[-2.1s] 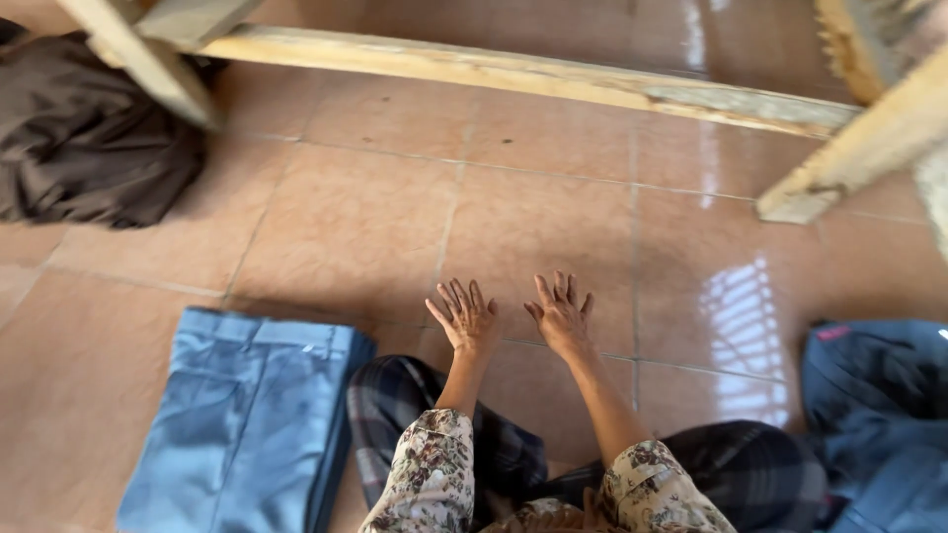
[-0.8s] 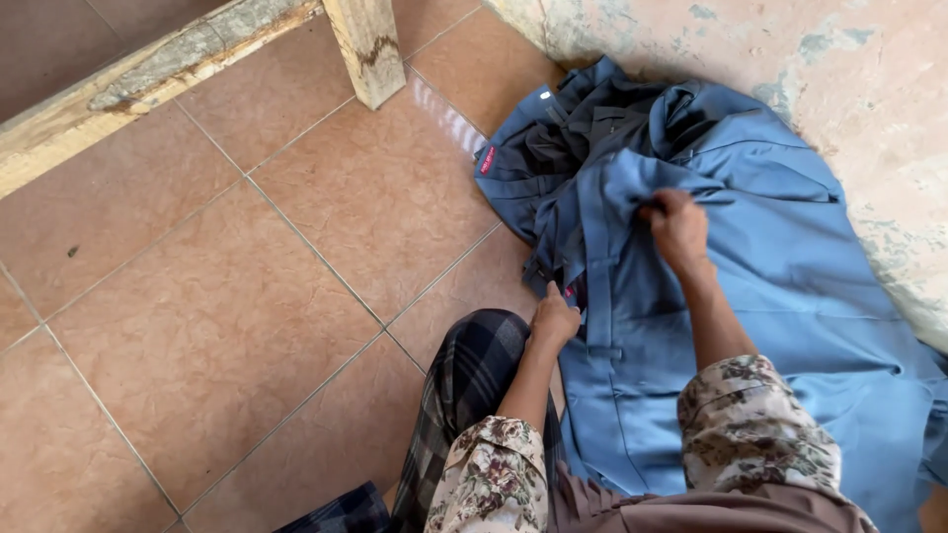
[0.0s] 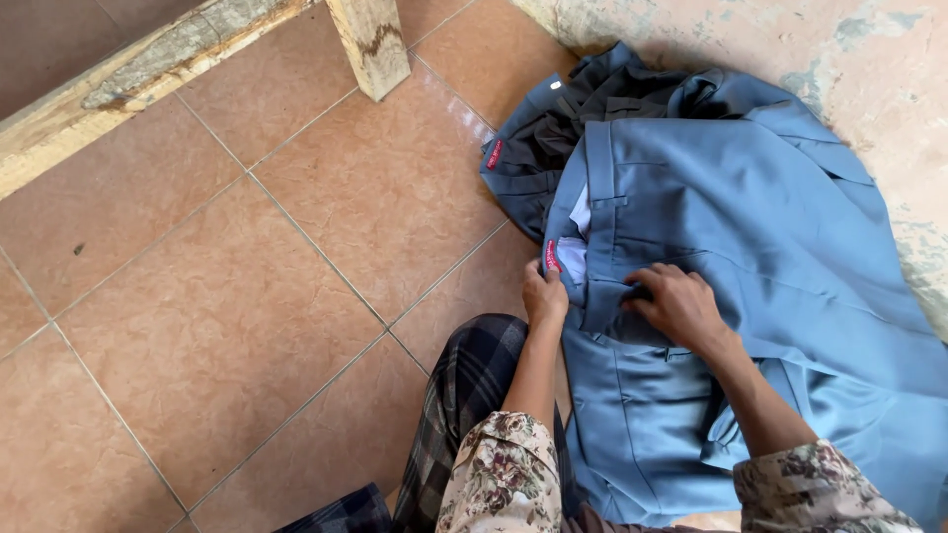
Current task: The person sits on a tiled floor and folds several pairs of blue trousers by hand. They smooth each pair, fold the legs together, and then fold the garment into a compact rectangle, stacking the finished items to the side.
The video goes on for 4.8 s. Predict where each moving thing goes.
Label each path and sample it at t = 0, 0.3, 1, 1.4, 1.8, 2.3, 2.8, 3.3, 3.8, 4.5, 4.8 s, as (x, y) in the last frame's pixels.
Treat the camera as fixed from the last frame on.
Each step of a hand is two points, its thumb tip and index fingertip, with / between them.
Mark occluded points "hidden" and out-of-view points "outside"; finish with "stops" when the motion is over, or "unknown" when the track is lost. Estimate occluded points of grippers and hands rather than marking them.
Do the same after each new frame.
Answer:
blue trousers: (755, 259) (768, 267) (680, 307) (620, 300) (439, 255) (308, 276) (218, 379) (131, 460) (161, 444) (155, 468) outside
left hand: (552, 266)/(537, 258) (601, 279)/(577, 276) (536, 238)/(503, 245) (443, 253)/(417, 245) (350, 310)/(322, 315) (235, 369)/(204, 384) (117, 502)/(74, 530) (195, 458)/(265, 442) (149, 466)/(196, 462) (150, 512)/(180, 512) (194, 455)/(268, 424)
right hand: (629, 305)/(629, 277) (657, 221)/(675, 209) (536, 294)/(539, 267) (572, 320)/(561, 263) (467, 267)/(431, 258) (357, 298)/(318, 291) (336, 399)/(300, 391) (304, 414)/(306, 405) (331, 444)/(305, 421) (326, 415)/(292, 409) (307, 418)/(283, 417)

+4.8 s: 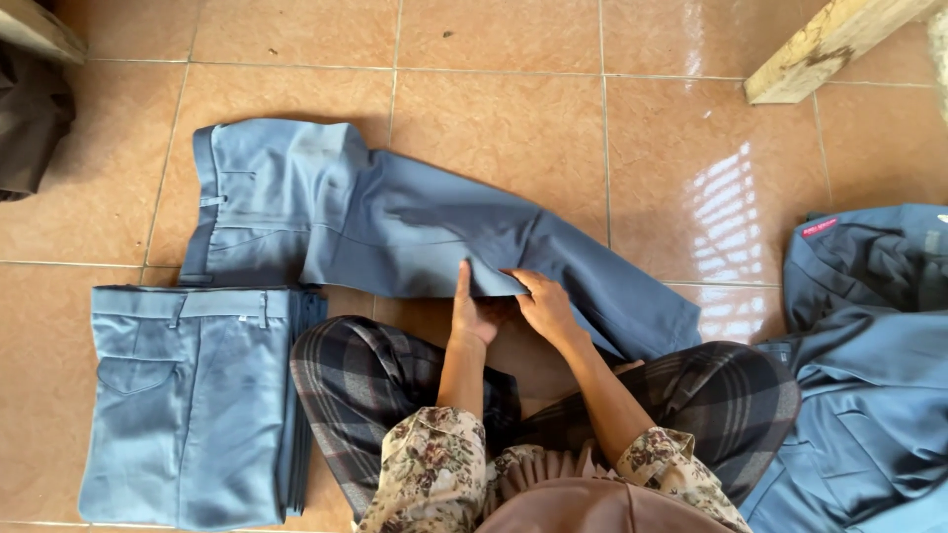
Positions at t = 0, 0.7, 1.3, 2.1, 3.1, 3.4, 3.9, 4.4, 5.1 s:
blue trousers: (437, 225) (409, 212) (410, 206) (414, 229) (426, 229) (429, 231) (429, 228) (412, 233) (412, 233)
left hand: (461, 242)/(488, 266) (384, 182)/(384, 197) (365, 253)/(358, 263) (454, 207)/(458, 201) (446, 172)/(439, 168) (443, 173)/(437, 171) (429, 185)/(417, 161) (499, 245)/(499, 218) (516, 262)/(517, 235)
right hand: (517, 288)/(504, 271) (595, 267)/(586, 245) (626, 266)/(611, 259) (638, 223)/(635, 201) (647, 206)/(655, 208) (642, 209)/(651, 208) (640, 205)/(661, 214) (550, 229)/(557, 204) (530, 260)/(531, 234)

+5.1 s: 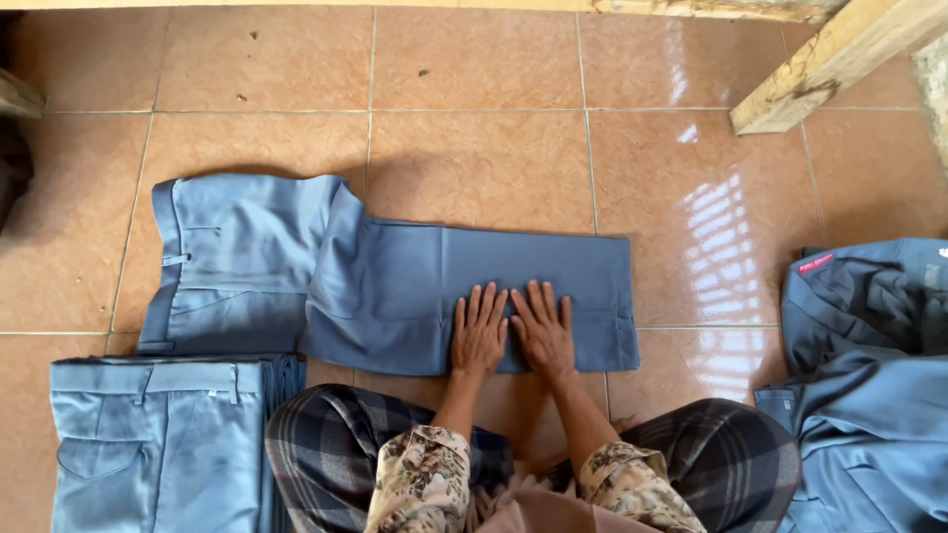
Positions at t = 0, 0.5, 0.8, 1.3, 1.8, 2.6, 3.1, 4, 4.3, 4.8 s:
blue trousers: (391, 289) (391, 289) (391, 289) (397, 290) (490, 307) (431, 294) (425, 280) stops
left hand: (502, 314)/(501, 287) (511, 329)/(508, 299) (456, 307)/(445, 281) (463, 312)/(449, 294) (593, 322)/(583, 306) (445, 286)/(444, 292) (444, 306)/(432, 291) (524, 297)/(522, 267) (479, 271)/(466, 241) (464, 300)/(459, 272)
right hand: (516, 313)/(516, 286) (512, 314)/(508, 288) (597, 290)/(614, 268) (598, 298)/(630, 283) (768, 305)/(824, 262) (562, 299)/(576, 252) (571, 323)/(570, 296) (525, 293)/(528, 266) (576, 274)/(593, 250) (599, 290)/(613, 267)

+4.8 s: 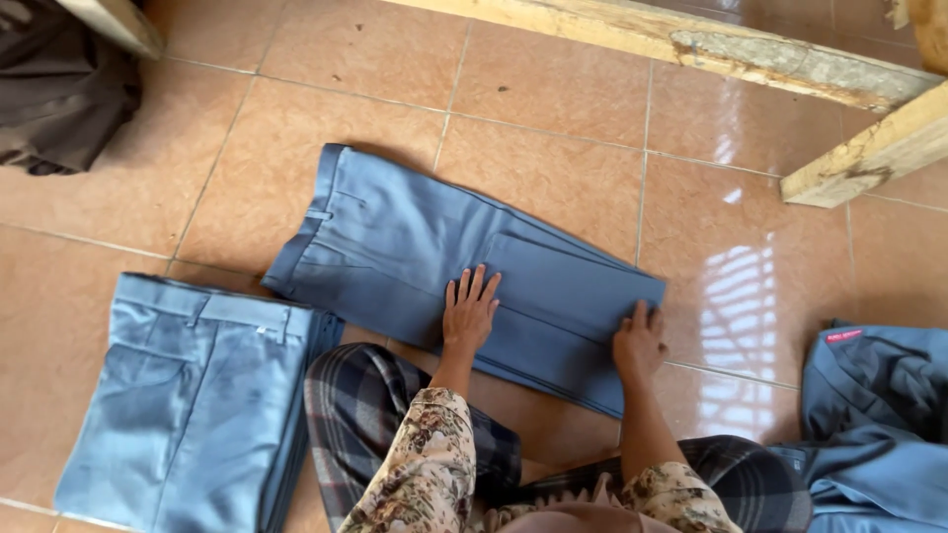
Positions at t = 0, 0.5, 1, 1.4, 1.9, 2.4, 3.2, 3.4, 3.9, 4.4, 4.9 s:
blue trousers: (467, 278) (465, 281) (600, 310) (562, 307) (542, 305) (543, 307) (543, 304) (543, 304) (543, 304) (540, 314) (514, 315)
left hand: (496, 302)/(498, 276) (481, 336)/(483, 306) (609, 390)/(622, 359) (489, 275)/(500, 286) (457, 306)/(450, 301) (457, 326)/(449, 301) (530, 299)/(530, 273) (486, 272)/(485, 246) (532, 320)/(527, 294) (470, 328)/(437, 307) (458, 325)/(436, 320)
right hand: (624, 321)/(641, 302) (623, 328)/(651, 323) (748, 318)/(757, 295) (552, 284)/(573, 251) (587, 349)/(610, 327) (603, 333)/(613, 312) (549, 294)/(551, 272) (609, 288)/(620, 268) (555, 322)/(567, 301) (574, 331)/(597, 305) (527, 396)/(529, 342)

